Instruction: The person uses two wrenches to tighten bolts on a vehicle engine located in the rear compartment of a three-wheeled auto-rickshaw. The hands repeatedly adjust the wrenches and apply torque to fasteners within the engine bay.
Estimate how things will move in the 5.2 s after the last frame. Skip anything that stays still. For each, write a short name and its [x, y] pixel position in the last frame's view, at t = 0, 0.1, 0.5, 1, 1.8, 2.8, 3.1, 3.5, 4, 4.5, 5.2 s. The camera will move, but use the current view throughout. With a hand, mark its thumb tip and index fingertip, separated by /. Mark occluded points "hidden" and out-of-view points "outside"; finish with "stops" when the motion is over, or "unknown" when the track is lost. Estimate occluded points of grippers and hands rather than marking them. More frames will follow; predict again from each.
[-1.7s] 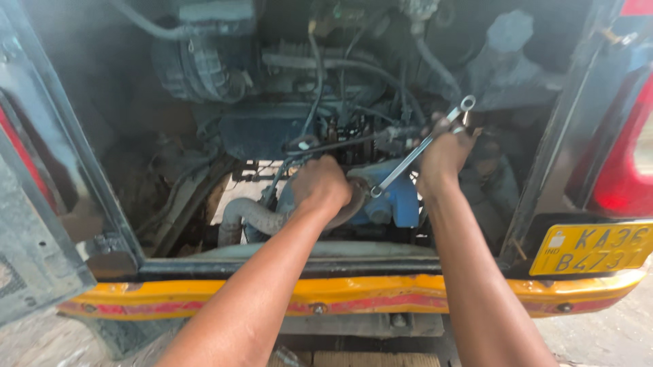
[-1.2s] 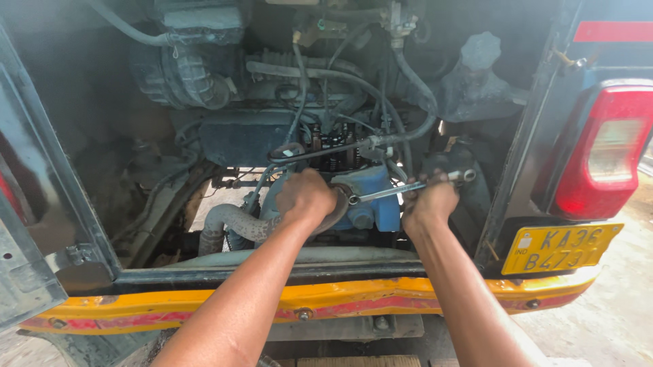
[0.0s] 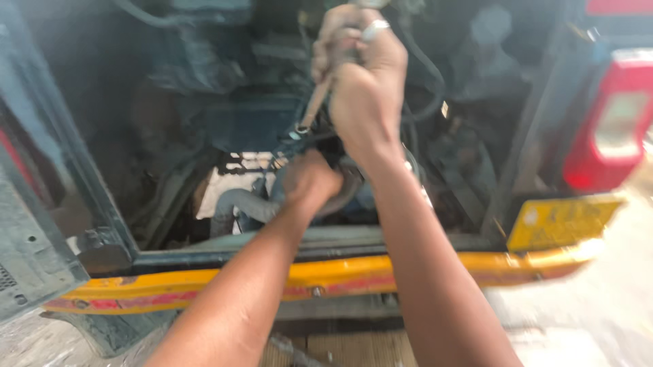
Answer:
silver double-ended ring wrench: [332, 69] [360, 85] [422, 158] [414, 174] [370, 139] [370, 140] [368, 132] [416, 179] [382, 137] [415, 166] [369, 134]
right hand: [361, 72]/[351, 52] [363, 68]/[352, 56] [448, 140]/[444, 136] [443, 164]/[437, 162] [369, 115]/[360, 123] [371, 120]/[358, 120] [367, 143]/[361, 142] [416, 169]/[407, 166] [374, 152]/[365, 147] [415, 158]/[402, 158] [367, 153]/[356, 145]

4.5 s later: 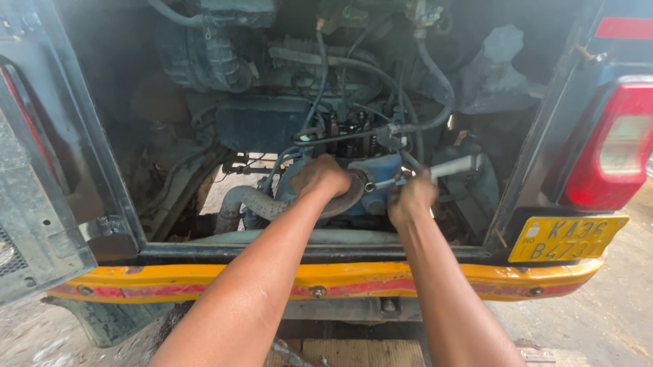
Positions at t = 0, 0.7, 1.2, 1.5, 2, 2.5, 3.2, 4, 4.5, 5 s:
silver double-ended ring wrench: [421, 175] [378, 141] [387, 193] [388, 197] [395, 197] [390, 198] [398, 195] [390, 189] [395, 194] [392, 200]
left hand: [349, 177]/[331, 171] [346, 177]/[329, 172] [346, 176]/[329, 173] [347, 176]/[328, 168] [351, 174]/[329, 168] [348, 174]/[329, 169] [352, 164]/[341, 167] [342, 213]/[355, 215] [326, 215]/[346, 217] [328, 212]/[345, 214]
right hand: [421, 168]/[409, 167] [375, 159]/[366, 151] [369, 178]/[370, 194] [374, 183]/[367, 187] [377, 181]/[371, 184] [372, 182]/[369, 185] [374, 182]/[372, 183] [375, 176]/[371, 177] [386, 177]/[383, 180] [371, 180]/[369, 179]

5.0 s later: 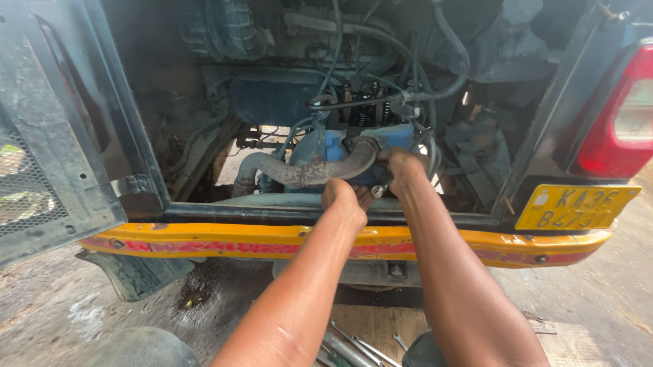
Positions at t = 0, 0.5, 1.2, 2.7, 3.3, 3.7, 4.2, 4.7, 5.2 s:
silver double-ended ring wrench: [400, 171] [437, 183] [459, 204] [501, 309] [458, 173] [450, 146] [452, 149] [444, 115] [406, 101]
left hand: [337, 182]/[354, 184] [371, 179]/[387, 177] [441, 186]/[444, 194] [539, 292]/[528, 279] [381, 156]/[367, 118] [374, 126]/[361, 95] [379, 123]/[369, 88] [378, 121]/[367, 89] [380, 125]/[368, 93]
right hand: [379, 151]/[378, 150] [405, 166]/[412, 178] [449, 177]/[448, 191] [505, 291]/[495, 286] [448, 169]/[449, 168] [451, 142]/[445, 134] [449, 146]/[457, 139] [438, 117]/[444, 95] [407, 111]/[399, 95]

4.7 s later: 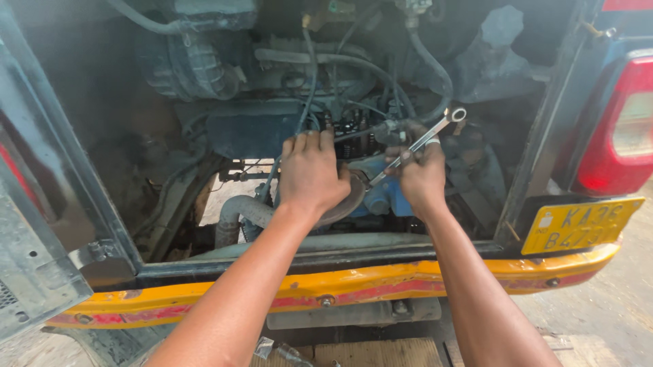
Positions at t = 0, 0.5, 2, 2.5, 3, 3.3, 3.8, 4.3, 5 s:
silver double-ended ring wrench: [412, 150] [370, 141] [415, 157] [429, 187] [421, 190] [408, 155] [424, 179] [372, 140] [425, 186]
right hand: [406, 153]/[410, 129] [371, 151]/[361, 135] [415, 147]/[404, 147] [442, 171]/[434, 170] [429, 185]/[425, 175] [413, 146]/[404, 138] [433, 164]/[426, 158] [370, 140]/[358, 143] [426, 170]/[422, 165]

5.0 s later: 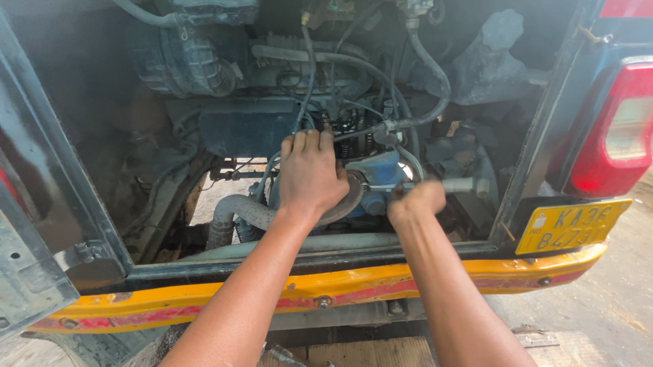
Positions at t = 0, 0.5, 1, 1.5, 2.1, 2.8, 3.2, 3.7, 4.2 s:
silver double-ended ring wrench: [421, 187] [376, 143] [421, 193] [373, 149] [418, 199] [386, 144] [413, 181] [420, 160] [417, 191]
right hand: [422, 171]/[418, 166] [369, 140]/[364, 137] [427, 181]/[421, 174] [363, 148]/[357, 126] [421, 187]/[419, 183] [380, 153]/[377, 141] [409, 176]/[411, 163] [419, 148]/[420, 145] [418, 184]/[415, 174]

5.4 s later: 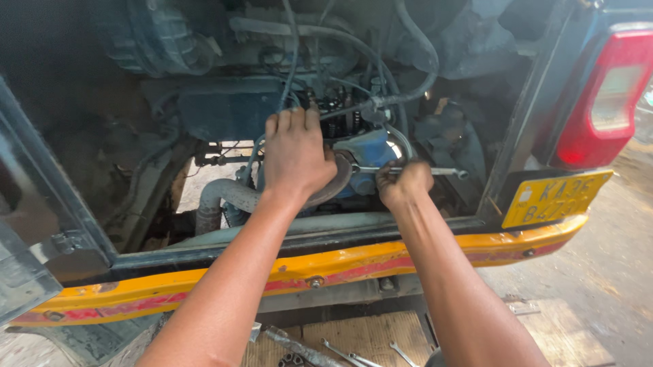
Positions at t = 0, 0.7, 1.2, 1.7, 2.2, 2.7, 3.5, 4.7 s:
silver double-ended ring wrench: [409, 170] [351, 125] [407, 179] [343, 125] [405, 180] [393, 132] [360, 118] [369, 180]
right hand: [410, 163]/[405, 156] [349, 128]/[343, 126] [406, 163]/[404, 158] [343, 135]/[336, 129] [404, 169]/[400, 159] [383, 127]/[375, 121] [347, 116]/[344, 110] [366, 184]/[357, 161]

